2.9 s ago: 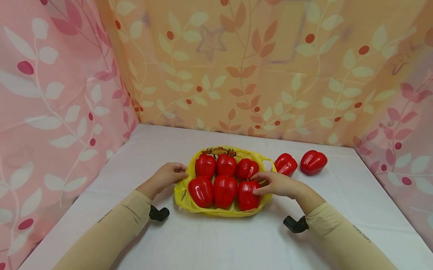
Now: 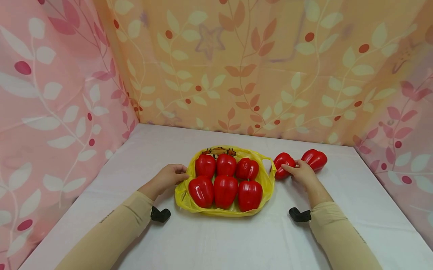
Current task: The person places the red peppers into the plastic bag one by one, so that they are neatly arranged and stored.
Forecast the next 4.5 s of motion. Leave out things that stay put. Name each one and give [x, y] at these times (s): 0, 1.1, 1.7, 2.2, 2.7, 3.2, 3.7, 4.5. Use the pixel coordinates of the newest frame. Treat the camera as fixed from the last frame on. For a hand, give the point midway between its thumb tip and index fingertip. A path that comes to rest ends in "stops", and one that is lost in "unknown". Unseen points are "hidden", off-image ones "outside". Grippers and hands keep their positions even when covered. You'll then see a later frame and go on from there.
red bell pepper: [285, 165] [288, 161] [291, 154] [279, 149] [257, 147] [230, 155] [218, 163] [214, 167]
right hand: [287, 164] [291, 158] [295, 151] [283, 145] [259, 144] [233, 151] [219, 160] [216, 161]

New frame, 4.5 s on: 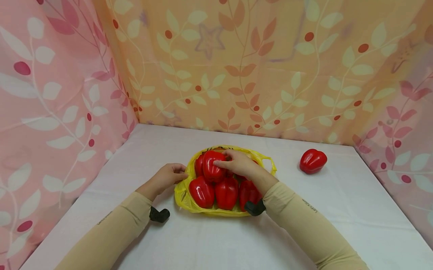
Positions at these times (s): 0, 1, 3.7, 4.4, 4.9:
red bell pepper: [313, 161] [313, 161] hidden [308, 153] [289, 145]
right hand: [216, 161] [238, 145] unknown

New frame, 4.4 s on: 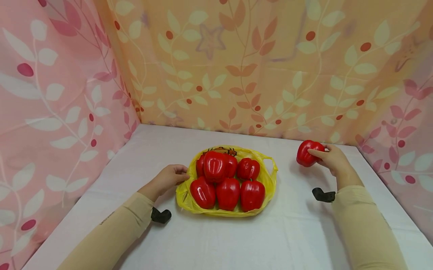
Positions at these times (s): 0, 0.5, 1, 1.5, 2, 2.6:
red bell pepper: [310, 153] [290, 146] [265, 150] [247, 162] [243, 166] hidden
right hand: [314, 147] [292, 139] [266, 144] [247, 157] [243, 162] unknown

